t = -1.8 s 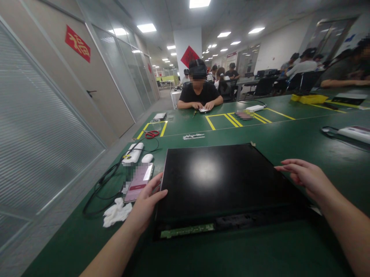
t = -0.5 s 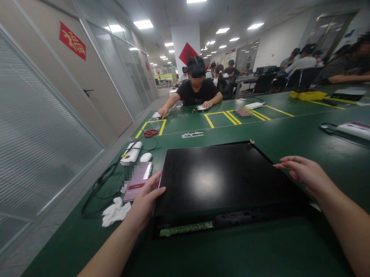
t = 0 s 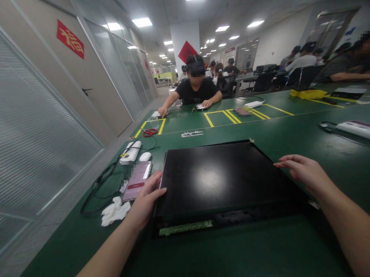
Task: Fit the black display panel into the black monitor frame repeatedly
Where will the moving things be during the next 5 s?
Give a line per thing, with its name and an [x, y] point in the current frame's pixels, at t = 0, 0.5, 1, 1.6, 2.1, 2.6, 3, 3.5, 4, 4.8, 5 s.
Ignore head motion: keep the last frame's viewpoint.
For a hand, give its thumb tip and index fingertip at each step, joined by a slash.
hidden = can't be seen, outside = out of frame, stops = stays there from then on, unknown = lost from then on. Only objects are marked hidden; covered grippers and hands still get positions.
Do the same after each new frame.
left hand: [166, 187]/[164, 174] [167, 189]/[165, 175] [168, 189]/[165, 175] [169, 193]/[168, 179] [168, 193]/[168, 180] [167, 192]/[167, 181] [169, 192]/[169, 180] [171, 199]/[175, 187] [178, 211]/[184, 203] [175, 210]/[179, 202] [175, 206]/[179, 201]

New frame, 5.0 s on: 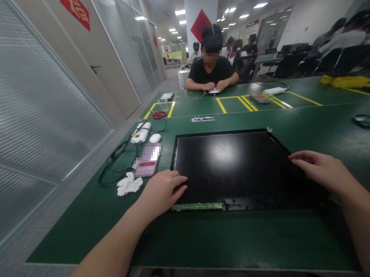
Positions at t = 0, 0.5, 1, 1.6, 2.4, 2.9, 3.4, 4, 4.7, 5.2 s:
left hand: [184, 186]/[188, 182] [185, 186]/[188, 181] [183, 184]/[187, 177] [172, 180]/[182, 167] [167, 182]/[185, 173] [167, 180]/[183, 170] [173, 172]/[176, 161] stops
right hand: [292, 161]/[290, 160] [293, 161]/[290, 160] [293, 161]/[290, 160] [293, 161]/[290, 160] [292, 161]/[289, 160] [295, 157]/[292, 158] [303, 155]/[297, 151] [293, 161]/[285, 154] [298, 166]/[286, 158] [299, 166]/[286, 157]

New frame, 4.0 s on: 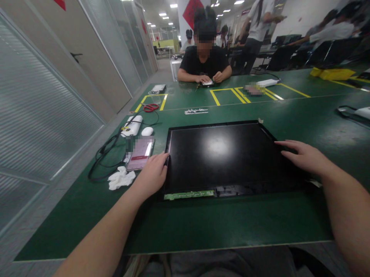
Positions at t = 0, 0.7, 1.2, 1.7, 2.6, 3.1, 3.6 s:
left hand: [165, 164]/[171, 155] [165, 165]/[170, 157] [165, 165]/[170, 155] [167, 158]/[164, 146] [166, 157]/[159, 147] [173, 155]/[171, 147] [173, 159]/[170, 144]

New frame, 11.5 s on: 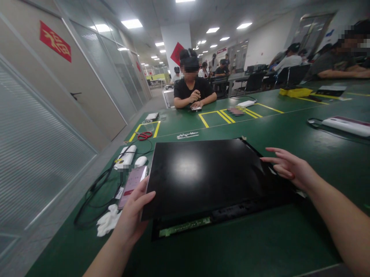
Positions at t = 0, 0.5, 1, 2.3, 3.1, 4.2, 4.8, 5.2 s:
black display panel: [207, 173] [210, 175] [210, 175] [215, 176] [215, 178] [213, 174] stops
left hand: [159, 192]/[157, 172] [165, 191]/[163, 175] [166, 190]/[163, 175] [167, 193]/[163, 176] [166, 193]/[165, 177] [170, 194]/[167, 177] stops
right hand: [273, 153]/[267, 150] [274, 153]/[268, 151] [268, 157]/[264, 154] [270, 161]/[265, 161] [268, 167]/[261, 164] [272, 167]/[263, 162] stops

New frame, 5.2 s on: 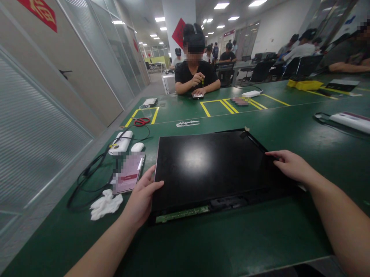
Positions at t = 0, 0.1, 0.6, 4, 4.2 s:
left hand: [168, 182]/[164, 164] [167, 184]/[163, 164] [170, 182]/[165, 164] [174, 207]/[183, 191] [172, 207]/[181, 193]

